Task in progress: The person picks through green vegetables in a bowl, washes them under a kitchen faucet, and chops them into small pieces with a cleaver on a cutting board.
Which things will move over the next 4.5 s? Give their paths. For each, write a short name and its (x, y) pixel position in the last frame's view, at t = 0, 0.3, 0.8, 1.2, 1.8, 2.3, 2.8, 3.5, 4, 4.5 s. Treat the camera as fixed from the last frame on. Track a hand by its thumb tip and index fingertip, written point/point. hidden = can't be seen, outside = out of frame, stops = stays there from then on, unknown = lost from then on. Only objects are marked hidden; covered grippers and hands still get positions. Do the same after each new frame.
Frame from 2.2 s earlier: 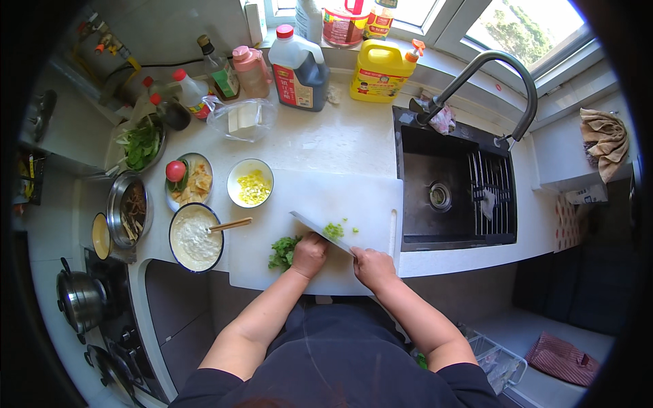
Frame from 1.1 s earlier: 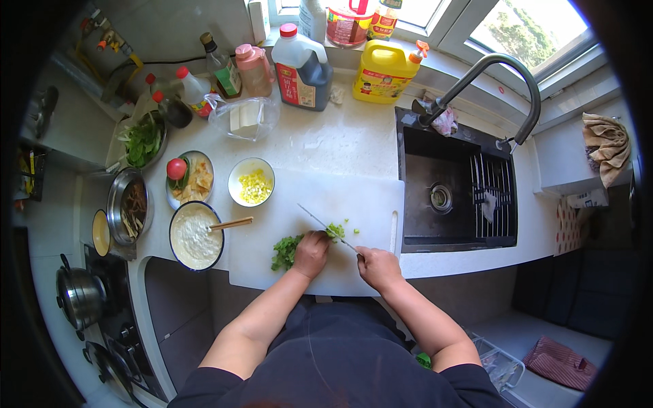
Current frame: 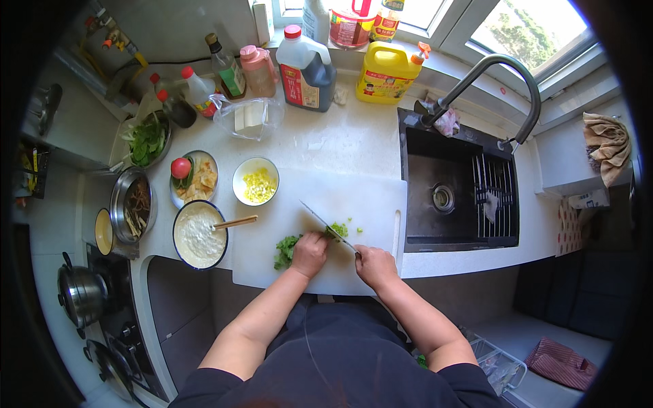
steel cleaver with wooden handle: (331, 227) (327, 231) (323, 230) (330, 232) (329, 230) (330, 235) (330, 234) (324, 237) stops

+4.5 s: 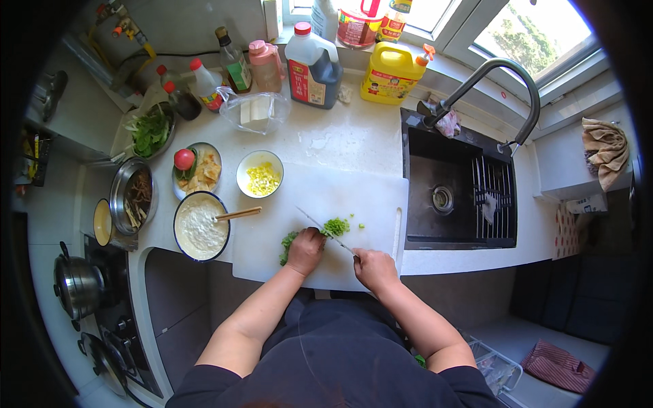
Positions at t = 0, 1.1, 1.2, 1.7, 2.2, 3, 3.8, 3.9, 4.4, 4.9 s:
bunch of leafy green herbs: (289, 245) (291, 242) (292, 241) (328, 230) stops

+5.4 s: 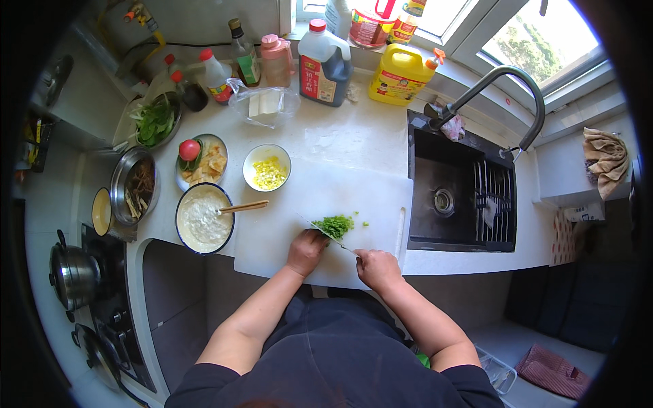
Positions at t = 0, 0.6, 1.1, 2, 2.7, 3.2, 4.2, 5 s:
steel cleaver with wooden handle: (328, 236) (320, 234) (319, 235) (318, 241) (308, 237) (322, 238) (320, 233) (312, 237)
left hand: (324, 242)/(326, 239) (321, 245)/(324, 241) (320, 245)/(322, 242) (315, 246)/(317, 243) (313, 250)/(317, 245) (320, 245)/(322, 243) (318, 246)/(323, 241) (314, 248)/(317, 247)
right hand: (360, 259)/(356, 254) (353, 259)/(350, 255) (350, 258)/(347, 254) (350, 261)/(346, 256) (342, 259)/(339, 255) (352, 259)/(349, 254) (353, 259)/(350, 256) (345, 259)/(343, 255)

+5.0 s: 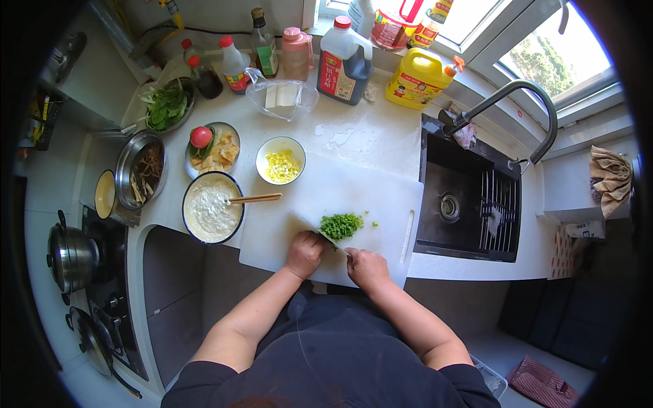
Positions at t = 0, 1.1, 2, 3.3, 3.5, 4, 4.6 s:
steel cleaver with wooden handle: (319, 234) (321, 225) (317, 230) (313, 239) (312, 233) (313, 232) (339, 228)
left hand: (321, 245)/(324, 244) (319, 246)/(322, 244) (319, 246)/(318, 244) (311, 247)/(309, 246) (310, 246)/(308, 246) (312, 245)/(310, 243) (328, 234)/(328, 229)
right hand: (351, 257)/(349, 253) (350, 257)/(347, 253) (346, 257)/(343, 254) (343, 265)/(340, 261) (339, 261)/(336, 258) (341, 260)/(339, 257) (375, 239)/(370, 236)

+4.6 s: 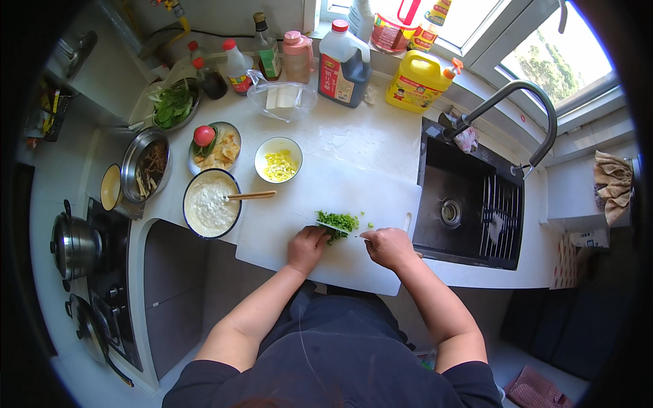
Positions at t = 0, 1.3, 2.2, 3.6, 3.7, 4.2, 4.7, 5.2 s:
steel cleaver with wooden handle: (335, 228) (336, 216) (367, 210) (360, 219) (362, 217) (346, 253) (339, 259) (337, 261)
left hand: (325, 234)/(324, 230) (328, 231)/(327, 226) (345, 238)/(331, 230) (329, 209)/(320, 208) (325, 210)/(316, 211) (331, 234)/(320, 230) (347, 239)/(329, 234) (349, 228)/(332, 227)
right hand: (370, 241)/(366, 238) (368, 224)/(365, 223) (363, 246)/(368, 252) (362, 259)/(364, 263) (371, 258)/(371, 255) (387, 254)/(382, 245) (375, 252)/(371, 244) (371, 253)/(367, 246)

